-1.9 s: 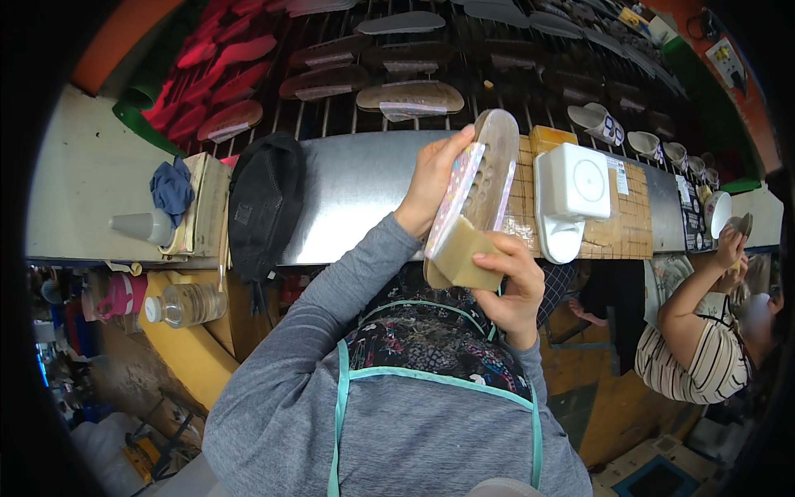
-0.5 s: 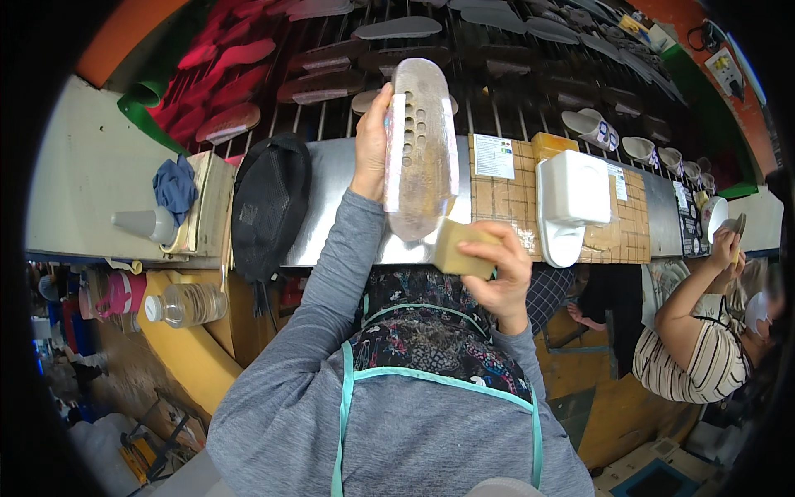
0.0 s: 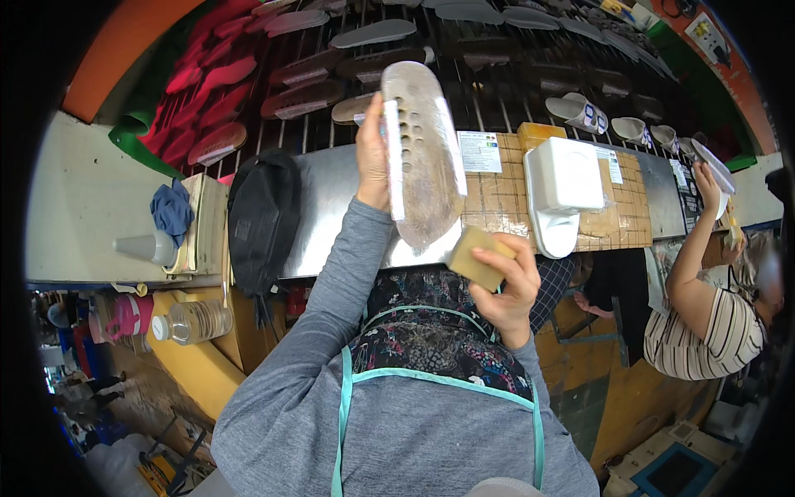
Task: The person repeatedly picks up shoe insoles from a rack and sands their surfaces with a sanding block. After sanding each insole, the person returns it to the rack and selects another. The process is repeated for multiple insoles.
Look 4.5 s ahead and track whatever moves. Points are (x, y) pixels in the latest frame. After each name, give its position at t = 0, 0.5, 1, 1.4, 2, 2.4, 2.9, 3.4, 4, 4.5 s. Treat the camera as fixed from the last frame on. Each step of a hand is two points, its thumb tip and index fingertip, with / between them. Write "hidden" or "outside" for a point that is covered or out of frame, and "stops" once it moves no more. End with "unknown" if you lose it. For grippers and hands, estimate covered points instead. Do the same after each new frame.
tan sanding block: (481, 258) (485, 251) (468, 246) (437, 236) (490, 228) (513, 231) (517, 232) (517, 238) (568, 268) (532, 216)
cork sandal insole with pastel straps: (422, 154) (408, 163) (410, 171) (434, 141) (422, 81) (486, 71) (479, 77) stops
cork sandal insole with pastel straps: (578, 113) (578, 113) (578, 113) (578, 113) (578, 113) (578, 113) (580, 111) (566, 94) (482, 180) (499, 234)
left hand: (377, 96)/(416, 97) (356, 114)/(403, 105) (376, 119)/(412, 127) (385, 90)/(413, 104) (355, 69)/(381, 62) (461, 81)/(461, 80) (581, 123)/(574, 120) (558, 93)/(566, 100) (482, 207)/(482, 177) (442, 196)/(492, 202)
right hand: (469, 276)/(475, 246) (462, 255)/(497, 246) (455, 253)/(485, 239) (434, 259)/(445, 233) (484, 245)/(507, 211) (522, 245)/(527, 206) (526, 250)/(530, 208) (522, 258)/(532, 214) (558, 275)/(579, 267) (523, 248)/(547, 219)

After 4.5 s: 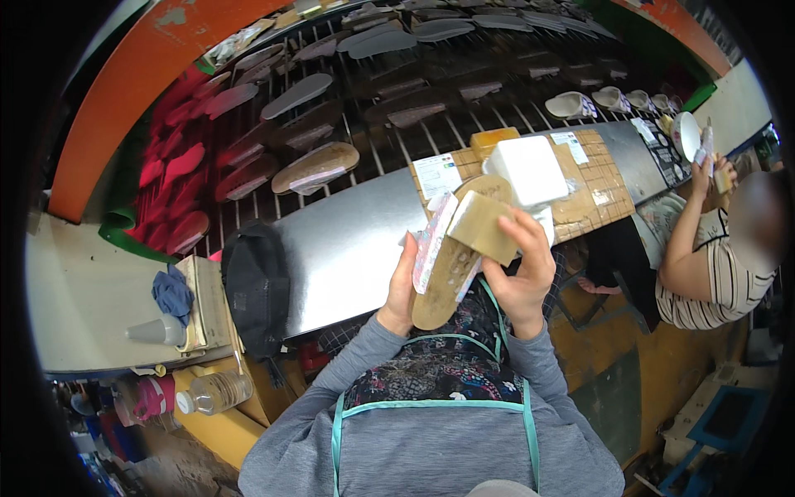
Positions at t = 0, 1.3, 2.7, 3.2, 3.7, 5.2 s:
tan sanding block: (484, 226) (468, 272) (447, 260) (465, 251) (484, 249) (514, 284)
cork sandal insole with pastel straps: (455, 252) (462, 215) (381, 182) (372, 168) (401, 180) (439, 170)
left hand: (401, 230)/(450, 221) (403, 202)/(459, 196) (340, 214)/(381, 172) (322, 183)/(359, 150) (347, 190)/(394, 163) (397, 149)/(431, 140)
right hand: (486, 257)/(497, 225) (479, 290)/(476, 259) (446, 281)/(468, 238) (466, 274)/(466, 240) (464, 261)/(493, 238) (525, 290)/(528, 233)

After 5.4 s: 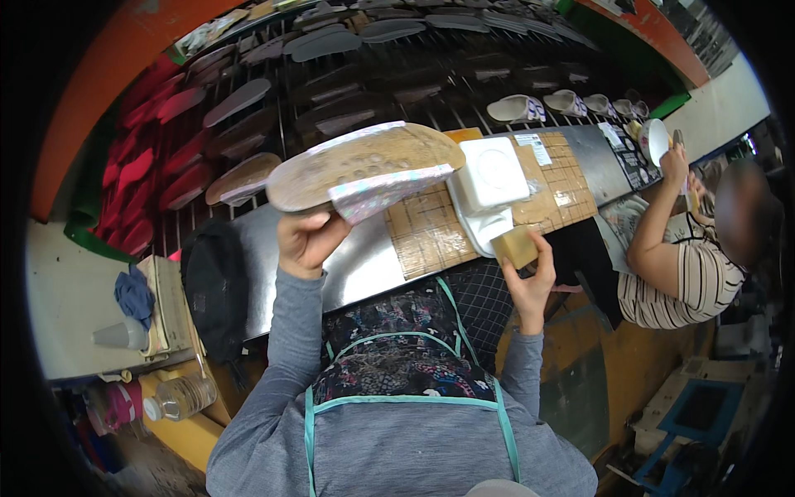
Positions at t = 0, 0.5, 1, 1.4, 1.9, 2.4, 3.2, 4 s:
tan sanding block: (515, 247) (499, 249) (420, 246) (416, 236) (411, 308) (391, 272) (415, 261) (416, 279)
cork sandal insole with pastel straps: (366, 169) (362, 214) (391, 256) (393, 263) (395, 213) (330, 188) (337, 205) (342, 211)
left hand: (295, 214)/(325, 161) (331, 164)/(376, 162) (373, 193)/(396, 206) (380, 196)/(404, 211) (369, 146)/(392, 162) (273, 157)/(305, 158) (292, 152)/(322, 155) (285, 175)/(322, 157)
right hand: (507, 260)/(526, 233) (494, 280)/(516, 238) (423, 276)/(424, 245) (426, 263)/(421, 232) (425, 318)/(408, 294) (395, 296)/(391, 266) (414, 281)/(407, 248) (402, 293)/(429, 270)

